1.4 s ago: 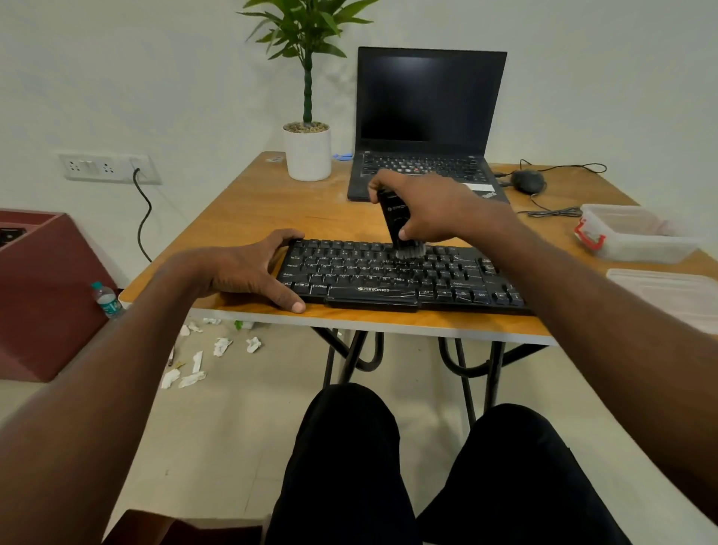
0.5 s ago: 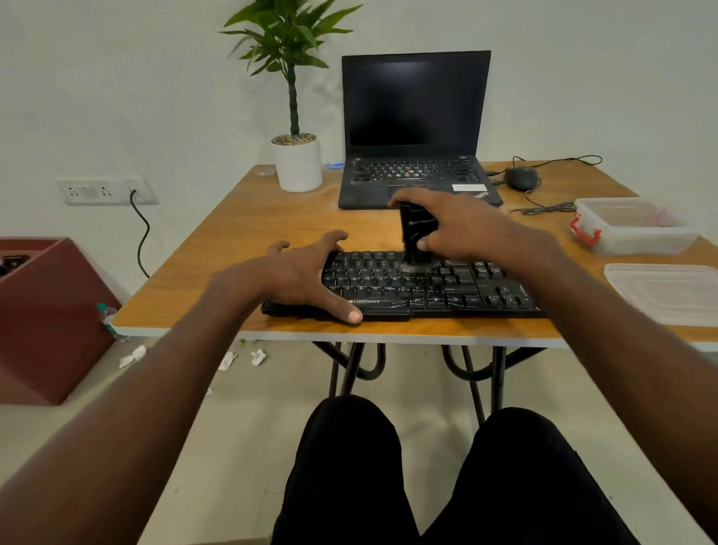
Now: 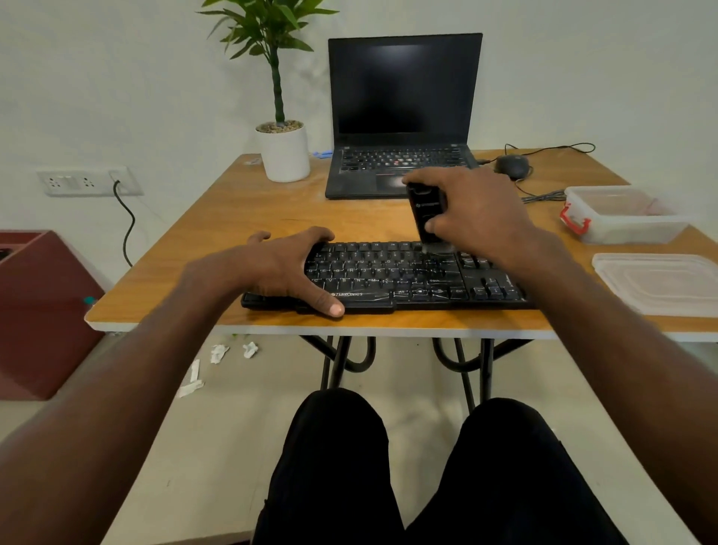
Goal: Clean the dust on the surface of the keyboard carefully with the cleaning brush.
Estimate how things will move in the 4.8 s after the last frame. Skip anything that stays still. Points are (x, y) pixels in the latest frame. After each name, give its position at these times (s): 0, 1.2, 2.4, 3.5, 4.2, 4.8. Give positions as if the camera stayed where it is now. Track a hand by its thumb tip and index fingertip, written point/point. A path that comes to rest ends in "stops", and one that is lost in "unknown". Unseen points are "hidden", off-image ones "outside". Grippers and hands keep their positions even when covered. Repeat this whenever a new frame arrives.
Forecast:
black cleaning brush: (429, 214) (474, 218) (555, 224) (547, 230) (551, 220) (544, 210)
left hand: (342, 303)/(336, 238) (384, 245)/(369, 253) (378, 246)/(369, 256) stops
right hand: (426, 220)/(408, 164) (472, 223)/(447, 172) (558, 243)/(573, 183) (562, 253)/(551, 188) (564, 243)/(548, 182) (547, 229)/(539, 170)

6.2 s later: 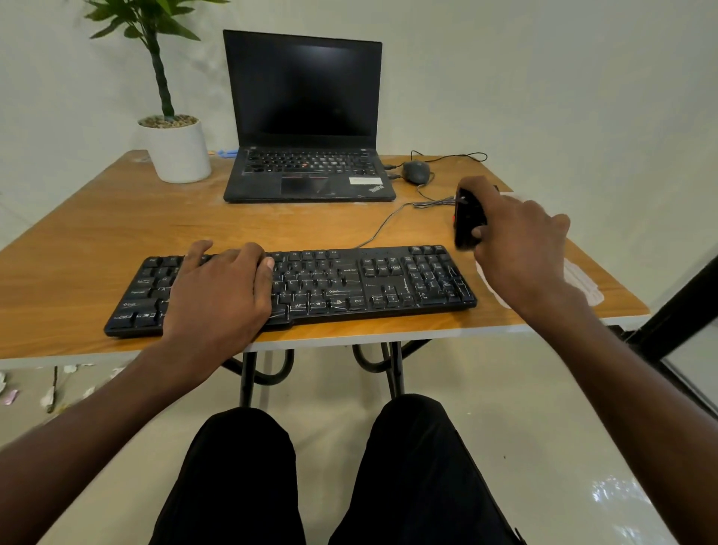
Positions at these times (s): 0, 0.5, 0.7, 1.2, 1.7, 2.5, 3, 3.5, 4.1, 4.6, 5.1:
black cleaning brush: (468, 219) (439, 212) (408, 217) (232, 215) (121, 233) (156, 240) (169, 227) (158, 235) (238, 237) (268, 231) (306, 220)
left hand: (264, 258)/(260, 267) (270, 259)/(265, 266) (257, 263)/(255, 243) (163, 351)/(153, 239) (166, 339)/(126, 218) (165, 340)/(126, 221) (163, 342)/(137, 228) (166, 340)/(142, 234) (162, 342)/(145, 238) (166, 343)/(148, 240) (199, 253)/(181, 243)
right hand: (486, 235)/(467, 186) (434, 226)/(446, 168) (406, 230)/(417, 161) (235, 218)/(223, 148) (121, 256)/(91, 183) (165, 260)/(116, 211) (171, 249)/(132, 197) (166, 252)/(122, 208) (245, 237)/(210, 209) (272, 239)/(234, 204) (301, 231)/(296, 170)

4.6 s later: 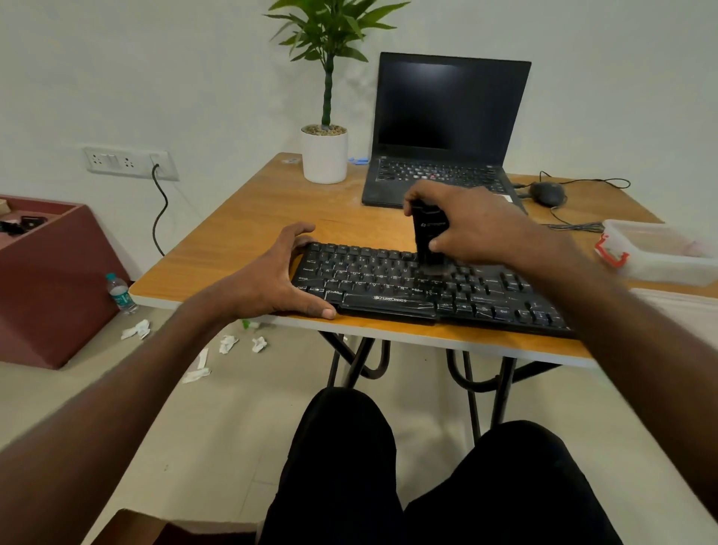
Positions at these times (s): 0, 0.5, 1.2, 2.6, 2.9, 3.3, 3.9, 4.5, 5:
black cleaning brush: (430, 234) (469, 229) (481, 249) (457, 247) (504, 240) (515, 250) (537, 259) (528, 252) (538, 257)
left hand: (331, 319)/(319, 229) (372, 245)/(346, 235) (342, 264)/(341, 261) (344, 264)/(342, 260) (344, 262)/(340, 260) (344, 261)/(338, 259) (343, 261)/(337, 260) (345, 261)/(338, 261) (464, 273)/(457, 265)
right hand: (431, 242)/(406, 206) (461, 238)/(471, 181) (482, 257)/(481, 198) (471, 247)/(443, 201) (508, 246)/(491, 195) (519, 258)/(501, 209) (546, 259)/(524, 210) (544, 260)/(532, 206) (544, 271)/(543, 215)

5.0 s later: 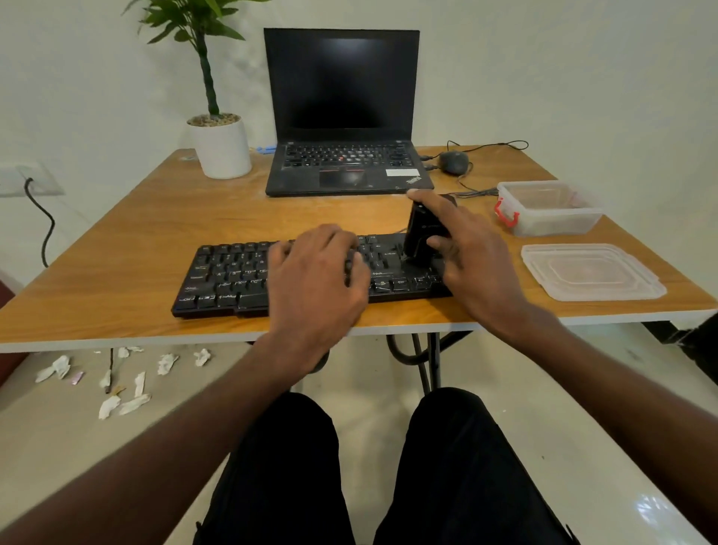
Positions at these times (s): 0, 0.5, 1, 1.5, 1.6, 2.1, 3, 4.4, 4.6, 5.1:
black cleaning brush: (425, 230) (446, 227) (475, 221) (502, 210) (461, 220) (506, 224) (509, 214) (526, 228) (544, 246) (527, 212)
left hand: (356, 257)/(352, 249) (371, 266)/(362, 258) (370, 268)/(359, 260) (371, 267)/(358, 258) (370, 266)/(357, 258) (370, 268)/(358, 257) (378, 267)/(359, 258) stops
right hand: (435, 243)/(421, 187) (465, 239)/(456, 184) (487, 236)/(480, 177) (504, 229)/(502, 174) (478, 245)/(464, 190) (522, 236)/(502, 183) (517, 226)/(507, 172) (516, 237)/(531, 189) (536, 247)/(540, 201) (527, 222)/(527, 167)

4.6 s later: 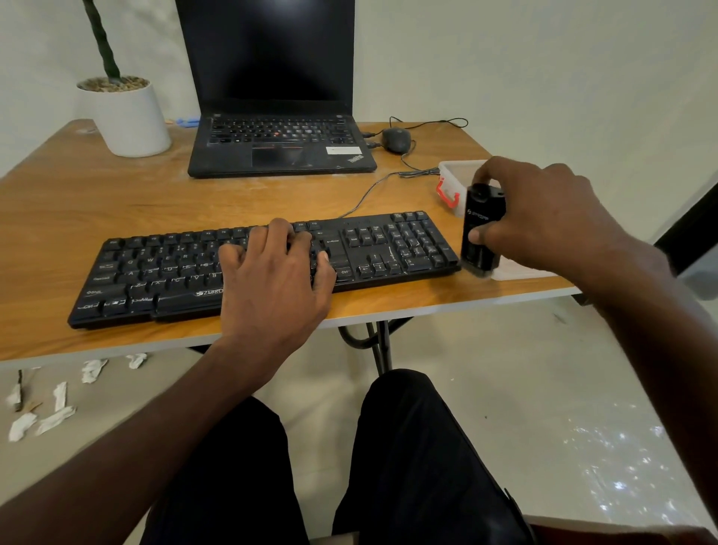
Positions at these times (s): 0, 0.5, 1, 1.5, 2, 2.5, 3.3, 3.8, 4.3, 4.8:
black cleaning brush: (482, 228) (466, 193) (348, 196) (108, 211) (52, 243) (152, 233) (176, 220) (143, 235) (219, 222) (193, 217)
left hand: (318, 257)/(295, 248) (318, 257)/(298, 246) (145, 228)/(143, 209) (136, 330)/(108, 227) (141, 324)/(100, 225) (136, 328)/(97, 227) (138, 327)/(103, 228) (139, 327)/(104, 229) (137, 327)/(103, 232) (136, 327)/(102, 237)
right hand: (474, 229)/(478, 182) (466, 203)/(464, 146) (357, 197)/(357, 137) (97, 223)/(64, 145) (58, 247)/outside (149, 242)/(82, 190) (152, 220)/(103, 161) (151, 249)/(83, 205) (219, 225)/(166, 183) (204, 230)/(146, 178)

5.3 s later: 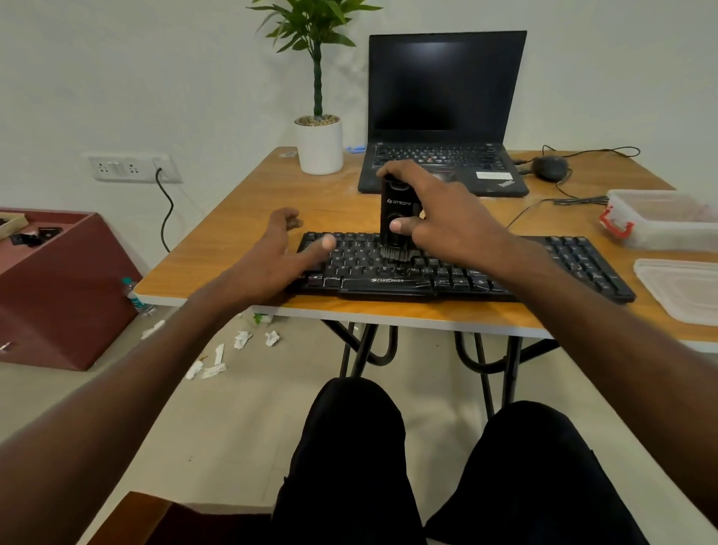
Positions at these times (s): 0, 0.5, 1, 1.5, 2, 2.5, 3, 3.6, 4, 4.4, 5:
black cleaning brush: (398, 216) (439, 227) (469, 227) (478, 223) (493, 227) (499, 230) (492, 235) (605, 220) (597, 238) (580, 239) (588, 230)
left hand: (338, 238)/(308, 211) (373, 252)/(376, 246) (373, 251)/(375, 246) (373, 252)/(375, 245) (371, 254)/(374, 245) (372, 254)/(374, 244) (372, 256)/(373, 245) (473, 244)/(458, 239) (475, 265)/(456, 260) stops
right hand: (393, 226)/(383, 171) (440, 236)/(413, 188) (462, 227)/(444, 182) (471, 230)/(452, 185) (492, 235)/(474, 192) (490, 236)/(468, 196) (483, 236)/(464, 200) (595, 228)/(638, 166) (584, 236)/(601, 187) (560, 237)/(567, 184) (573, 236)/(597, 192)

